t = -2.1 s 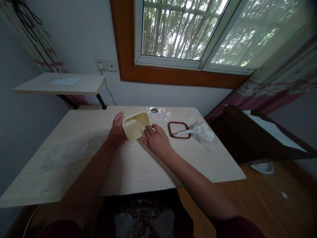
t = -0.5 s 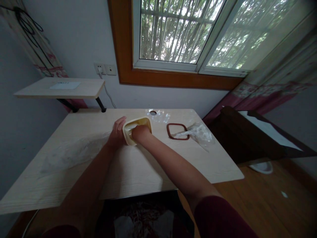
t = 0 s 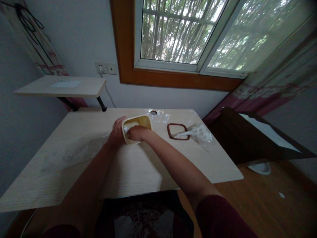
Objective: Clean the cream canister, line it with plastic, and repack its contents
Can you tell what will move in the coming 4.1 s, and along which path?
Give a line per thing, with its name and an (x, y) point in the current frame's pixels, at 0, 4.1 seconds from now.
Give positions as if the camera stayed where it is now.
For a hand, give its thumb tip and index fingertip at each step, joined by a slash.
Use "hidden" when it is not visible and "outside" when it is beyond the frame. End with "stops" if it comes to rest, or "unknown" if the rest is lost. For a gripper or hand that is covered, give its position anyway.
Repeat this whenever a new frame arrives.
right hand: (129, 137)/(130, 136) (135, 133)/(136, 131)

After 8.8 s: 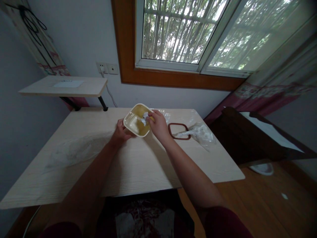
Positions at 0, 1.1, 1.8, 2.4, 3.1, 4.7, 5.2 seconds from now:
cream plastic canister: (138, 121) (133, 131) (138, 126) (137, 125) (140, 126) (141, 122) (141, 122)
crumpled white wipe: (145, 118) hidden hidden (137, 120) (136, 128) hidden (133, 132)
right hand: (148, 118)/(145, 116) (132, 124)/(130, 124) (134, 121)/(136, 122) (140, 125)/(137, 122) (140, 131)/(139, 130) unknown

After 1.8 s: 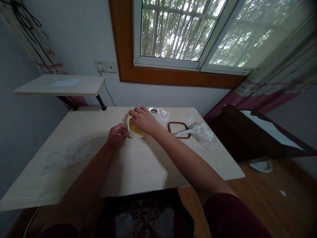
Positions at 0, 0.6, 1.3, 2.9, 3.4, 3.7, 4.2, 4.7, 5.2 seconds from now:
crumpled white wipe: hidden (136, 119) (135, 127) hidden (132, 131) (141, 130) (134, 131) (133, 130) (132, 129)
left hand: (130, 133)/(126, 132) (128, 131)/(124, 134) (129, 131)/(125, 135) (132, 128)/(128, 131) (131, 128)/(127, 131) (130, 128)/(127, 131) stops
right hand: (133, 120)/(134, 121) (139, 125)/(135, 121) (139, 130)/(138, 129) unknown

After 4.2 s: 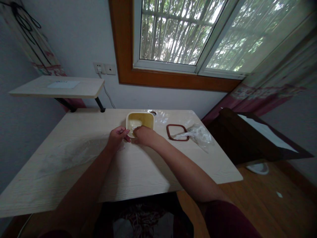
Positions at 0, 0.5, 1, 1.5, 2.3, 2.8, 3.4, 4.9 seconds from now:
crumpled white wipe: (133, 134) (132, 133) (131, 132) (143, 127) (143, 128) (141, 126) (140, 126) (134, 131)
right hand: (135, 141)/(136, 135) (135, 138)/(133, 137) (136, 134)/(133, 136) (146, 136)/(141, 133) (142, 135)/(141, 135) (142, 136)/(140, 132) (141, 136)/(137, 133) (135, 132)/(136, 133)

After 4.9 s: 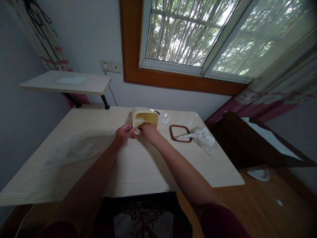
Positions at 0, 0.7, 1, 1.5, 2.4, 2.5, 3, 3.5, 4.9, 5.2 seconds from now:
cream plastic canister: (145, 120) (145, 120) (146, 121) (146, 121) (148, 122) (147, 122) (145, 122) (147, 122) (136, 118) (136, 118)
crumpled white wipe: (138, 130) (139, 130) (148, 128) (139, 129) (140, 132) (138, 130) hidden hidden (194, 120) (192, 122)
left hand: (136, 128)/(132, 131) (136, 128)/(132, 131) (137, 128)/(133, 131) (137, 128)/(133, 131) (138, 129)/(135, 132) (138, 128)/(135, 131) (138, 128)/(133, 132) (137, 127)/(134, 132) (122, 119)/(123, 126) (122, 119)/(122, 126)
right hand: (139, 130)/(139, 131) (135, 137)/(139, 133) (143, 141)/(144, 133) (140, 140)/(138, 130) (143, 141)/(142, 134) (139, 136)/(138, 133) (137, 130)/(139, 130) (138, 129)/(139, 130) (195, 119)/(193, 119) (193, 122)/(192, 121)

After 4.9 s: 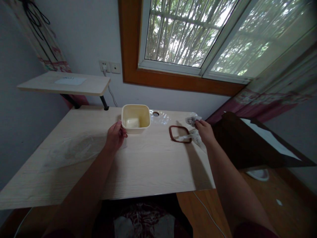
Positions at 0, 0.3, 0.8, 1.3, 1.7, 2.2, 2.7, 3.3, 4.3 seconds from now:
cream plastic canister: (136, 119) (135, 119) (135, 120) (135, 120) (135, 120) (137, 120) (139, 123) (141, 124) (142, 125)
left hand: (121, 121)/(122, 128) (121, 120)/(121, 127) (122, 119)/(122, 123) (121, 118)/(122, 123) (116, 122)/(117, 124) (128, 134)/(126, 123) (129, 137)/(129, 128) (131, 140)/(131, 129) (103, 134)/(104, 130)
right hand: (195, 120)/(192, 120) (193, 123)/(191, 121) (195, 129)/(190, 128) (190, 127)/(186, 121) (169, 134)/(163, 125) (149, 136)/(149, 126) (149, 140)/(148, 127) (150, 141)/(149, 128) (159, 137)/(159, 130)

